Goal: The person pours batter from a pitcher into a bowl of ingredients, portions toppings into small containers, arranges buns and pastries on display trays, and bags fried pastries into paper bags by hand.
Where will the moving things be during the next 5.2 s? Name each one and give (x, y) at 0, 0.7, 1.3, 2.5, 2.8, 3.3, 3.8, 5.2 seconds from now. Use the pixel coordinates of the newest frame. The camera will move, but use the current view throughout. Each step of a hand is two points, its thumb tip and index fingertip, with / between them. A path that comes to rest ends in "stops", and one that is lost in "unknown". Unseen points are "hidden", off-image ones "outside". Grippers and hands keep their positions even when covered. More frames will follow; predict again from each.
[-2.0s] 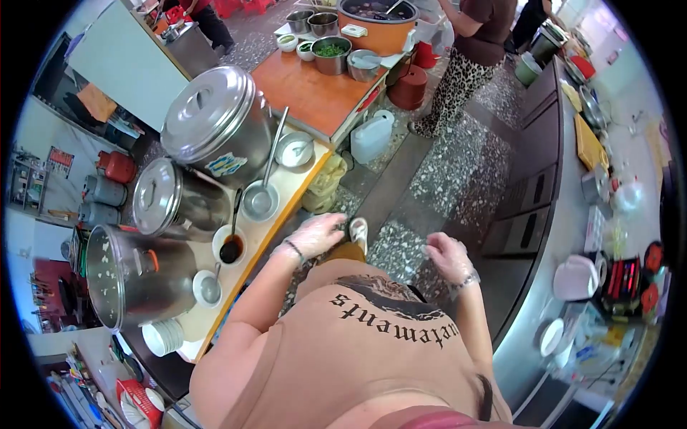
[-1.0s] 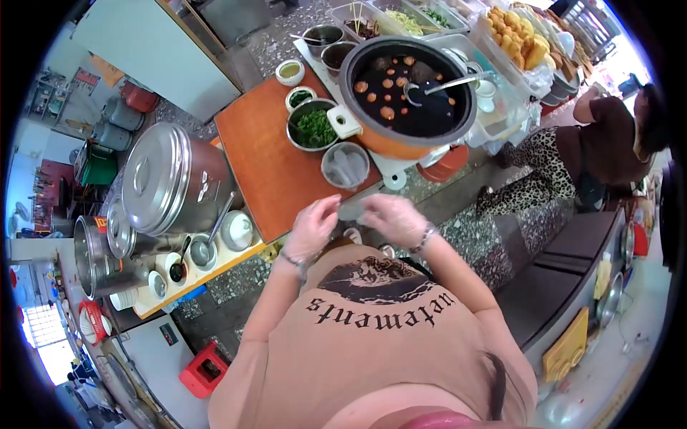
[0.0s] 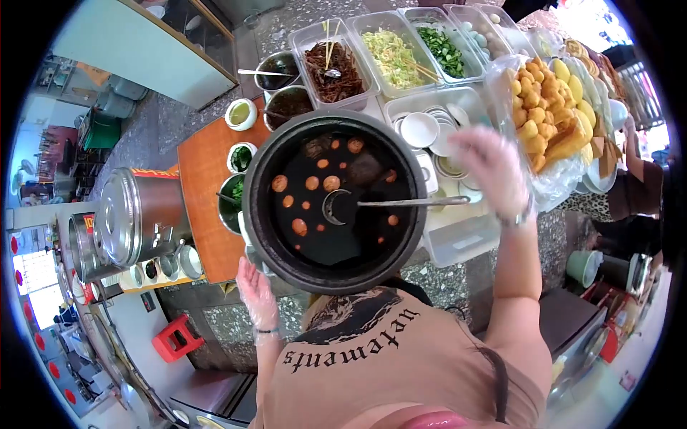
pair of wooden chopsticks: (425, 72) (416, 55) (432, 59) (460, 77) stops
pair of wooden chopsticks: (328, 45) (328, 45) (328, 45) (324, 58) (324, 63) (352, 49) (358, 9) (398, 49)
left hand: (261, 277)/(243, 260) (274, 291)/(253, 277) (273, 285)/(258, 270) (332, 308)/(308, 309) (329, 306)/(306, 309) (323, 302)/(304, 300) (323, 306)/(305, 299) (313, 305)/(294, 300)
right hand: (454, 156)/(454, 139) (422, 53)/(422, 55) (450, 56)/(450, 59) (316, 51)/(318, 46) (316, 51)/(315, 46) (344, 20)/(340, 3) (348, 24)/(351, 19) (399, 38)/(401, 44)

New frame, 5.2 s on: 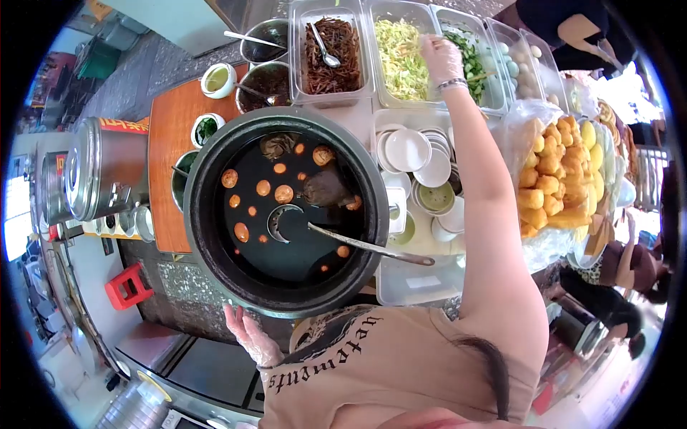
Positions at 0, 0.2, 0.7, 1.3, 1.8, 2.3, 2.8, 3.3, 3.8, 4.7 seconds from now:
pair of wooden chopsticks: (476, 105) (476, 105) hidden hidden (473, 73) (468, 90) hidden hidden hidden (466, 84)
pair of wooden chopsticks: (415, 51) (397, 83) stops
right hand: (422, 40)/(422, 47) (400, 83)/(394, 75) (473, 96)/(473, 92) (477, 69)/(480, 66) (484, 79)/(487, 77) (462, 72)/(467, 71) (431, 117)/(431, 111) (250, 351)/(225, 335) (173, 357)/(178, 352) (472, 97)/(478, 99)

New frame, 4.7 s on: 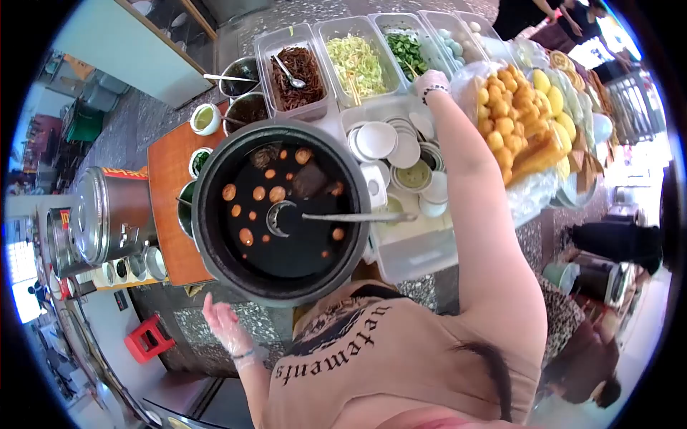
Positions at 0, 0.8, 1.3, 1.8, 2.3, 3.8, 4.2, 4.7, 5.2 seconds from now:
pair of wooden chopsticks: (412, 71) (297, 91) (312, 99) stops
small metal spoon: (292, 77) (292, 77) (291, 76) (290, 82) (308, 69) (419, 29) (402, 27) (391, 27) hidden
left hand: (220, 306)/(210, 295) (227, 311)/(217, 301) (231, 343)/(222, 338) (233, 345)/(226, 341) (231, 329)/(223, 323) (241, 305)/(237, 299) (248, 304)/(240, 305) (258, 301)/(242, 295) (250, 298)/(243, 293)
right hand: (420, 79)/(426, 81) (322, 89)/(323, 87) (290, 73)/(291, 70) (275, 64)/(280, 63) (317, 60)/(316, 58) (431, 30)/(433, 32) (411, 30)/(413, 29) (401, 30)/(403, 29) (332, 35)/(330, 31)

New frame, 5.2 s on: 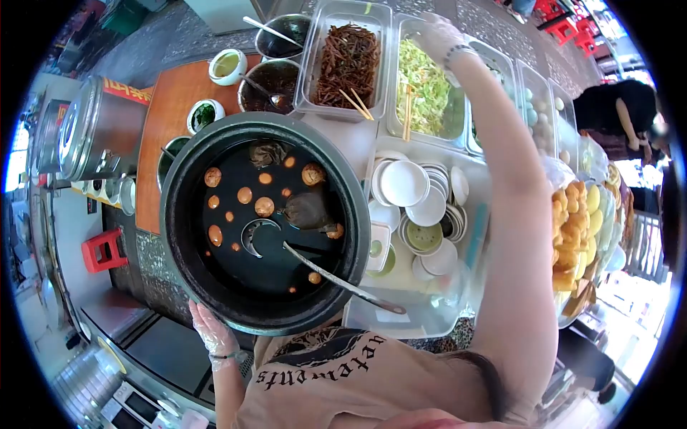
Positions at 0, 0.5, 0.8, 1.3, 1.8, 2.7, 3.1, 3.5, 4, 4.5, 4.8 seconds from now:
left hand: (201, 306)/(197, 292) (201, 305)/(198, 290) (201, 305)/(199, 289) (188, 305)/(186, 289) (135, 293)/(132, 273) outside outside outside outside outside outside
right hand: (416, 38)/(415, 31) (374, 15)/(374, 13) (386, 6)/(385, 4) (446, 83)/(446, 80) (488, 320)/(450, 234) outside/(215, 390) (220, 414)/(225, 414) outside outside outside outside

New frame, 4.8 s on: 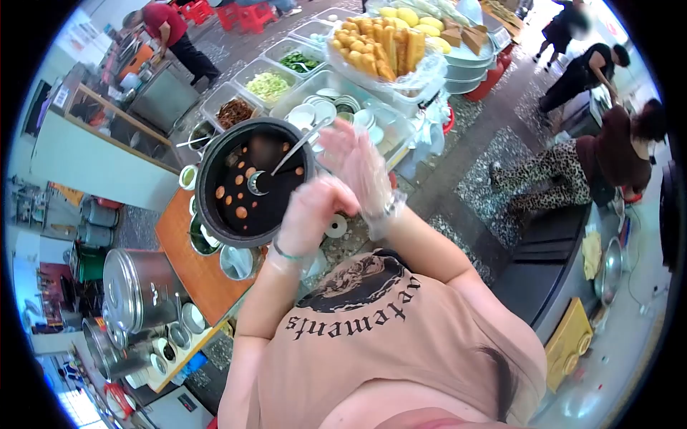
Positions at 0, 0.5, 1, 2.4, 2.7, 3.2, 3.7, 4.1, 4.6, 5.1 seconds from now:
left hand: (329, 193)/(345, 199) (219, 170)/(252, 138) (217, 196)/(250, 162) (482, 72)/(480, 73) (492, 74)/(483, 71) (482, 80)/(475, 79) (464, 86)/(458, 79) (467, 86)/(454, 81) (462, 84)/(457, 82) (468, 79)/(464, 76)
right hand: (364, 133)/(334, 124) (285, 245)/(291, 245) (383, 177)/(329, 187) (480, 97)/(481, 95) (481, 86)/(481, 85) (485, 84)/(484, 84) (475, 86)/(467, 88) (463, 88)/(461, 84) (466, 90)/(463, 90) (474, 93)/(476, 92)

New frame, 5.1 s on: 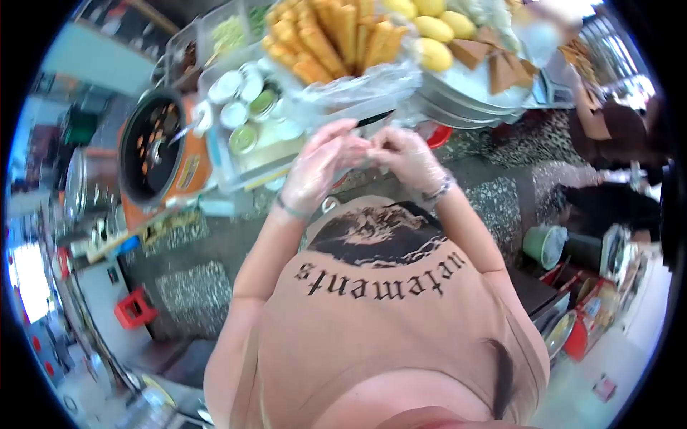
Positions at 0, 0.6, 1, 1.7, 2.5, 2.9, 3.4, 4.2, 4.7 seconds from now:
left hand: (339, 141)/(357, 126) (415, 136)/(440, 130) (408, 104)/(425, 92) (492, 160)/(488, 158) (632, 177)/(631, 184) (650, 172)/(648, 167) (651, 149)/(651, 152) (613, 147)/(607, 140) (577, 108)/(573, 109)
right hand: (368, 157)/(374, 155) (454, 134)/(435, 130) (449, 129)/(431, 119) (514, 173)/(497, 156) (623, 191)/(616, 186) (640, 181)/(640, 185) (645, 175)/(645, 178) (617, 148)/(612, 152) (593, 103)/(586, 107)

